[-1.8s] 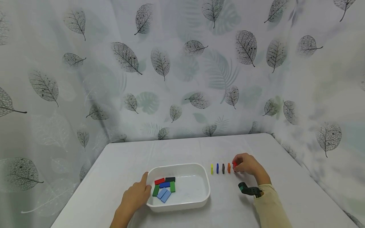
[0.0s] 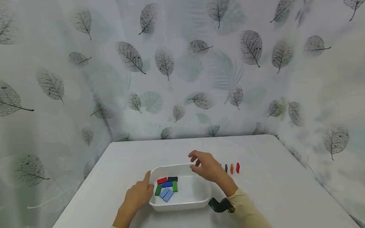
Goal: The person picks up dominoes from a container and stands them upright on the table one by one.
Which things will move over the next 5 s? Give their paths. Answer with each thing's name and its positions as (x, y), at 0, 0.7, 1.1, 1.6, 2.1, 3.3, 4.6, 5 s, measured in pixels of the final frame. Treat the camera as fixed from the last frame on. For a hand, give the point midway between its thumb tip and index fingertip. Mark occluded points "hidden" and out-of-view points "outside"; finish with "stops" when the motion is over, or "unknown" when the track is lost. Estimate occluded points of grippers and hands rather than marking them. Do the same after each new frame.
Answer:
light green domino: (175, 186) (175, 186) (175, 186) (175, 185) (176, 185) (177, 183) (188, 175) (195, 172)
right hand: (191, 163) (173, 178) (174, 186) (175, 189) (177, 187) (177, 187) (188, 179) (195, 177)

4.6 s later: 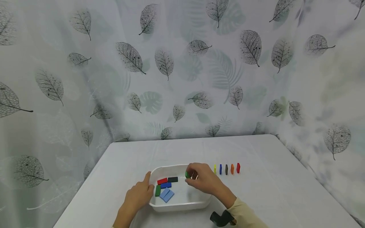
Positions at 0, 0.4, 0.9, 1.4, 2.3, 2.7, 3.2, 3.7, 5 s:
light green domino: (188, 175) (195, 172) (202, 170) (208, 171) (215, 172) (216, 174) (216, 175) (216, 176) hidden
right hand: (187, 179) (194, 177) (202, 174) (209, 175) (216, 175) (216, 178) (216, 180) (217, 180) (208, 171)

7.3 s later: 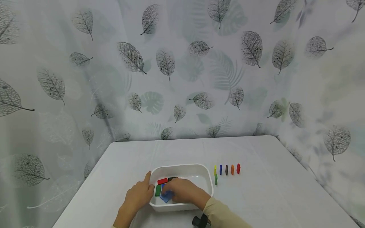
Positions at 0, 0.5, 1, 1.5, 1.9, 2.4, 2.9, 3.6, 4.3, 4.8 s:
light blue domino: (169, 197) (172, 195) (173, 194) (173, 194) (174, 191) (175, 189) (175, 185) (178, 181) (185, 176) (191, 174)
light blue domino: (164, 195) (167, 195) (168, 194) (170, 195) (171, 194) stops
right hand: (169, 198) (169, 197) (169, 197) (171, 198) (174, 196) (173, 194) (175, 189) (177, 184) (184, 180) (191, 178)

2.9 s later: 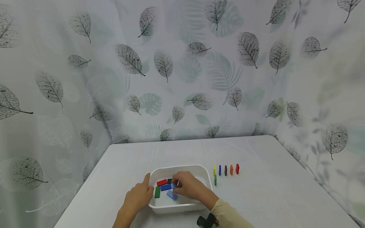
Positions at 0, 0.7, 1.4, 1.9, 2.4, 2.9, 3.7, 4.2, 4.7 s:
light blue domino: (173, 186) (177, 182) (183, 177) (190, 175) (197, 173) (205, 171) (215, 170) (220, 171) (222, 173)
right hand: (173, 190) (176, 185) (183, 181) (190, 179) (197, 176) (206, 174) (215, 173) (221, 174) (222, 175)

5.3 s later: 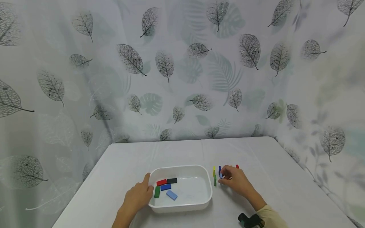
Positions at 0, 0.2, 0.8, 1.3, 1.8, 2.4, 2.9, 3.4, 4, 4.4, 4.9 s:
right hand: (222, 179) (222, 179) (222, 180) (223, 179) (220, 171) (193, 180) (179, 187) (172, 192) (175, 196) stops

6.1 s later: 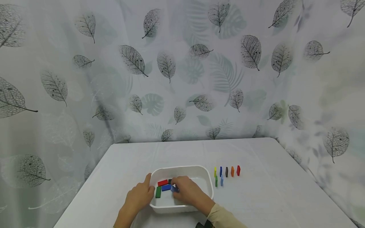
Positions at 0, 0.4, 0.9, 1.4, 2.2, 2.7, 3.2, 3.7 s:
light blue domino: (175, 189) (174, 187) (174, 186) (176, 185) (177, 184) (179, 183) (180, 182) (182, 181)
right hand: (174, 192) (173, 190) (175, 189) (177, 188) (177, 187) (178, 186) (180, 185) (182, 184)

